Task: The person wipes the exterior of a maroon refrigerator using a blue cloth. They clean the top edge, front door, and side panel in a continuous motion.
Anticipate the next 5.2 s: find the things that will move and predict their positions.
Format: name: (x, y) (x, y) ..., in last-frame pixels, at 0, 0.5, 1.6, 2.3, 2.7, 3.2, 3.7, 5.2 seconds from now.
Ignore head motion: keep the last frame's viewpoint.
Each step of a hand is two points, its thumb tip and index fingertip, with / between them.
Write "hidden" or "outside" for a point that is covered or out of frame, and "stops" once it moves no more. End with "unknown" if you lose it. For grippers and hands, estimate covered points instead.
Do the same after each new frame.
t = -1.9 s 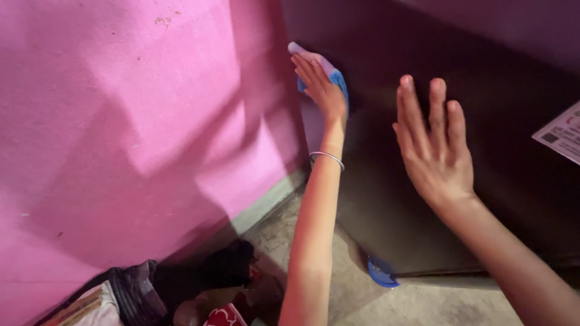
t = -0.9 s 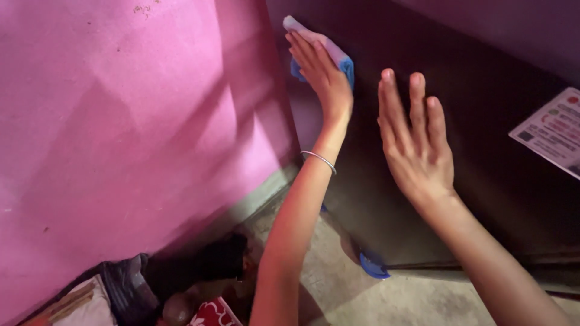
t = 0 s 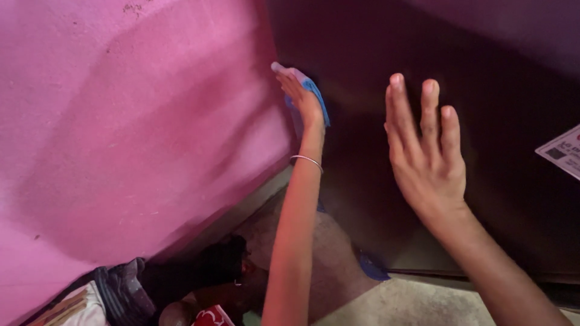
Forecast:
blue and pink cleaning cloth: (302, 92) (324, 112) (302, 85) (338, 80) (347, 95) (363, 140) (396, 160) (386, 118)
left hand: (293, 76)/(277, 72) (314, 99)/(299, 95) (299, 81)/(283, 73) (349, 83)/(322, 54) (372, 107)/(338, 78) (363, 151)/(353, 121) (372, 158)/(356, 127) (322, 156)/(308, 137)
right hand: (398, 120)/(400, 83) (401, 107)/(403, 73) (408, 117)/(414, 83) (402, 111)/(401, 75) (389, 128)/(376, 90) (372, 181)/(346, 148) (398, 196)/(372, 155) (384, 145)/(359, 112)

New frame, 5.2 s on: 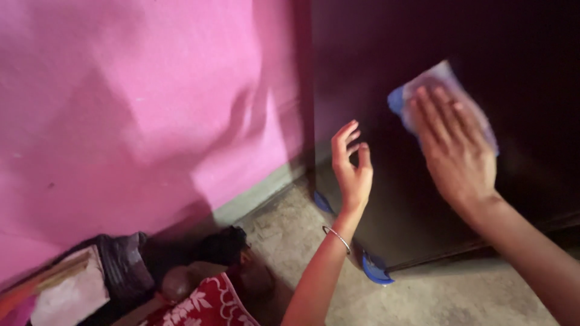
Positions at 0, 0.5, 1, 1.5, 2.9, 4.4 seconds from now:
blue and pink cleaning cloth: (442, 110) (458, 120) (456, 111) (437, 133) (406, 91) (501, 120)
left hand: (365, 143)/(355, 122) (423, 133)/(423, 88) (484, 130)/(443, 88) (476, 157)/(431, 118) (421, 95)/(389, 66) (419, 121)/(427, 104)
right hand: (433, 139)/(414, 101) (451, 155)/(447, 115) (516, 197)/(508, 160) (486, 191)/(478, 156) (461, 161)/(466, 125) (458, 135)/(466, 106)

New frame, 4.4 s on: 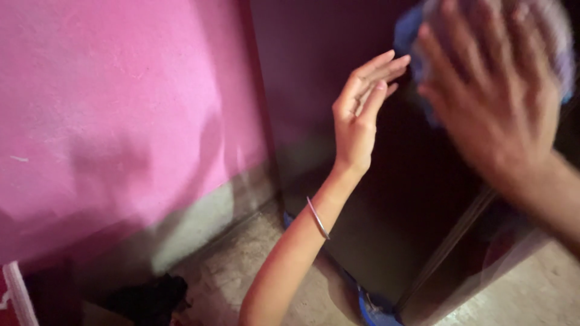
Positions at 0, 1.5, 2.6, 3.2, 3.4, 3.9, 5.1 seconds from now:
blue and pink cleaning cloth: (489, 50) outside hidden (383, 78) (381, 46) outside outside
left hand: (381, 82)/(388, 58) (326, 88)/(337, 76) (329, 78)/(340, 63) (347, 85)/(358, 74) (345, 83)/(357, 71) (313, 101)/(323, 89) (331, 118)/(331, 103)
right hand: (436, 90)/(438, 41) outside unknown

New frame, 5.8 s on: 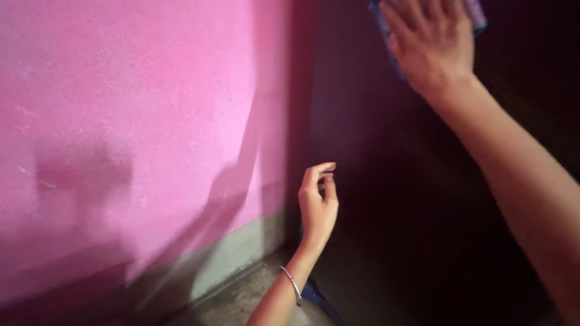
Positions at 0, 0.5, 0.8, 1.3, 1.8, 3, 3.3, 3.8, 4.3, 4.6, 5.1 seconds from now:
blue and pink cleaning cloth: (424, 23) (342, 143) (385, 129) (383, 118) (352, 82) (356, 67) (320, 97) (359, 140) (349, 110) (319, 175) (365, 97)
left hand: (330, 176)/(332, 165) (324, 174)/(324, 160) (343, 133)/(338, 111) (404, 113)/(352, 102) (364, 70)/(325, 67) (366, 59)/(339, 45) (325, 89)/(305, 77) (372, 139)/(345, 122) (358, 113)/(338, 94) (320, 167)/(304, 157) (380, 106)/(353, 82)
right hand: (390, 37)/(383, 3) (339, 160)/(319, 133) (372, 145)/(344, 103) (447, 117)/(413, 74) (428, 130)/(422, 68) (409, 121)/(419, 68) (409, 125)/(421, 71) (409, 116)/(419, 66) (412, 112)/(421, 70) (423, 109)/(427, 67) (427, 107)/(427, 72)

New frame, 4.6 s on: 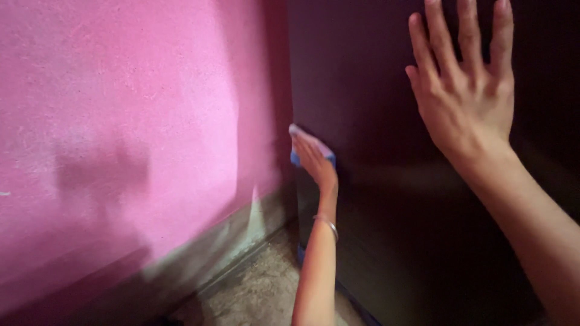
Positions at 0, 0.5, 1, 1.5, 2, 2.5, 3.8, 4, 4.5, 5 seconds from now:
blue and pink cleaning cloth: (312, 150) (353, 62) (341, 68) (338, 77) (327, 102) (315, 169) (460, 20) (420, 17) (354, 49) (376, 63)
left hand: (312, 143)/(296, 133) (370, 72)/(339, 46) (358, 69)/(333, 40) (351, 79)/(326, 54) (333, 100)/(310, 81) (314, 158)/(296, 152) (493, 76)/(473, 18) (457, 65)/(418, 20) (367, 79)/(361, 56) (390, 91)/(377, 44)
right hand: (417, 72)/(420, 22) (422, 71)/(421, 28) (424, 77)/(427, 36) (427, 77)/(428, 36) (429, 77)/(429, 35) (407, 77)/(406, 29) (444, 48)/outside (411, 37)/outside (333, 83)/(336, 38) (409, 91)/(376, 44)

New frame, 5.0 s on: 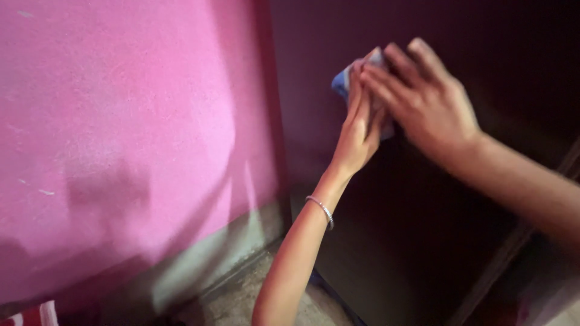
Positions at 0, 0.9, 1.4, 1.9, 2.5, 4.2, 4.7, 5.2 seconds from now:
blue and pink cleaning cloth: (367, 87) (373, 112) (360, 153) (478, 46) (414, 112) (483, 67) (444, 165) (373, 160)
left hand: (382, 110)/(366, 72) (372, 134)/(365, 98) (369, 169)/(352, 138) (473, 45)/(466, 9) (422, 132)/(405, 97) (484, 72)/(462, 29) (456, 189)/(435, 142) (378, 183)/(370, 148)
right hand: (397, 108)/(365, 71) (382, 134)/(366, 94) (381, 175)/(354, 140) unknown

